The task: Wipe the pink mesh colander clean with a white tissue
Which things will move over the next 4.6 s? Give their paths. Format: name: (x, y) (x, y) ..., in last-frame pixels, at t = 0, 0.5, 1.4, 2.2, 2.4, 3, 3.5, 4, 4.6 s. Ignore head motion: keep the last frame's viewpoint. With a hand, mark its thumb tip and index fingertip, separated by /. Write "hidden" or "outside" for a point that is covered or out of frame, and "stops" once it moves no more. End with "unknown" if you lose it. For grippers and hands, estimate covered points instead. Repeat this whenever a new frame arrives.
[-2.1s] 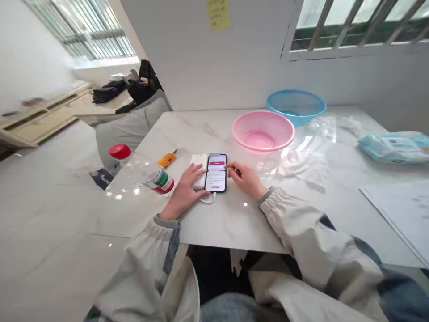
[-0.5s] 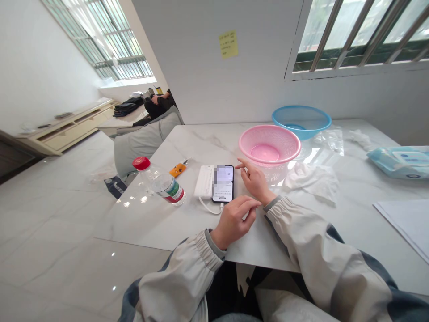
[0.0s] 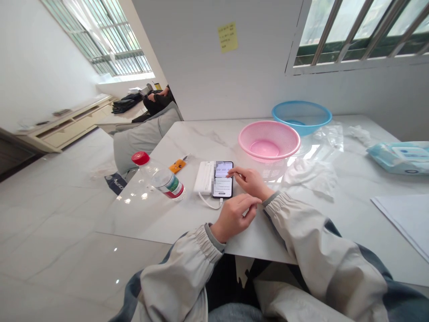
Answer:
pink mesh colander: (269, 143) (269, 143) (269, 143) (269, 143) (269, 143) (272, 146) (267, 141) (307, 139) (294, 138)
white tissue: (312, 176) (312, 176) (312, 176) (288, 153) (263, 161) (255, 167) (240, 167) (252, 164) (237, 160)
left hand: (253, 206)/(262, 204) (255, 206)/(262, 205) (270, 170)/(265, 167) (265, 168)/(266, 168) (263, 167)/(264, 172) (268, 168)/(261, 167) (256, 170)/(249, 167) (258, 166)/(251, 161) (250, 158)/(244, 168)
right hand: (234, 175)/(228, 175) (234, 175)/(228, 177) (304, 164)/(313, 160) (307, 145)/(308, 145) (278, 155)/(274, 154) (266, 168)/(262, 167) (258, 178)/(244, 169) (315, 152)/(354, 129) (314, 141)/(304, 144)

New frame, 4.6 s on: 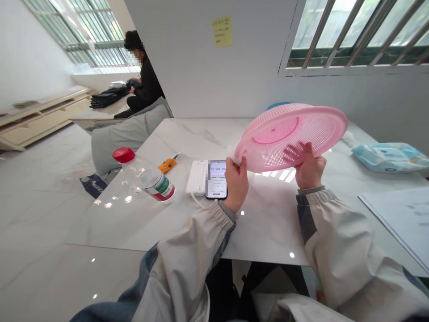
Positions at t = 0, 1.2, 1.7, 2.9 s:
pink mesh colander: (290, 137) (293, 137) (285, 135) (333, 144)
white tissue: (236, 157) (254, 168) (248, 167) (261, 175)
left hand: (246, 156)/(239, 167) (254, 167)/(256, 171) (253, 164)/(254, 167) (264, 166)/(263, 170)
right hand: (309, 140)/(298, 143) (298, 146)/(298, 143) (283, 154)/(278, 151) (267, 162)/(260, 156)

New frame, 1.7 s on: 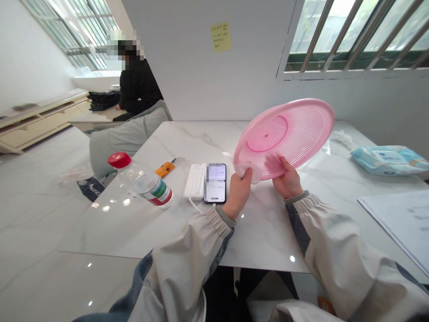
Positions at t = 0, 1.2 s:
pink mesh colander: (284, 139) (332, 147)
white tissue: (247, 170) (259, 178)
left hand: (251, 167)/(253, 171) (262, 170)/(261, 173)
right hand: (281, 157)/(277, 154) (266, 165)/(259, 159)

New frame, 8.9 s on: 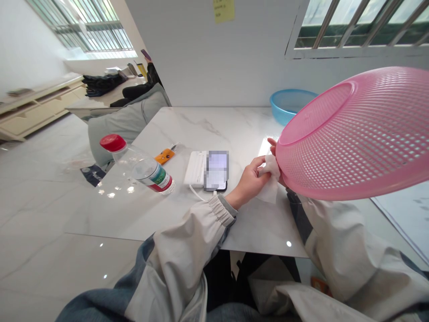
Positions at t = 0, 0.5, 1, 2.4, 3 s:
pink mesh colander: hidden hidden (347, 159) (296, 137) (291, 137)
white tissue: (270, 174) (271, 179) (278, 179) hidden hidden
left hand: (278, 172)/(276, 160) (279, 175)/(277, 162) (280, 173)/(290, 167) (257, 152)/(265, 160) (250, 153)/(259, 149)

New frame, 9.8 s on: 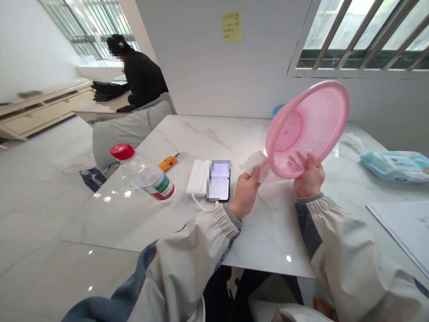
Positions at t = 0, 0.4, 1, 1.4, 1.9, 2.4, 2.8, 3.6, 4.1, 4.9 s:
pink mesh colander: (307, 130) (309, 123) (309, 119) (308, 121) (318, 118) (304, 122) (303, 125) (321, 148) (327, 148) (322, 142)
white tissue: (255, 165) (256, 160) (264, 172) (263, 179) (262, 172) (267, 178) (267, 177) (245, 177) (245, 179) (246, 182)
left hand: (261, 165)/(267, 168) (260, 167)/(265, 169) (254, 163)/(269, 167) (257, 165)/(253, 173) (251, 163)/(255, 163) (257, 168)/(259, 166) (264, 169)/(261, 166) (266, 171)/(264, 165) (269, 174)/(269, 174) (268, 169)/(280, 194)
right hand: (309, 154)/(309, 155) (302, 158)/(310, 151) (292, 159)/(299, 148) (291, 159)/(300, 149) (296, 159)/(304, 150) (292, 159)/(299, 147) (283, 159)/(286, 150) (302, 150)/(300, 148) (305, 148)/(300, 147) (293, 152)/(285, 150)

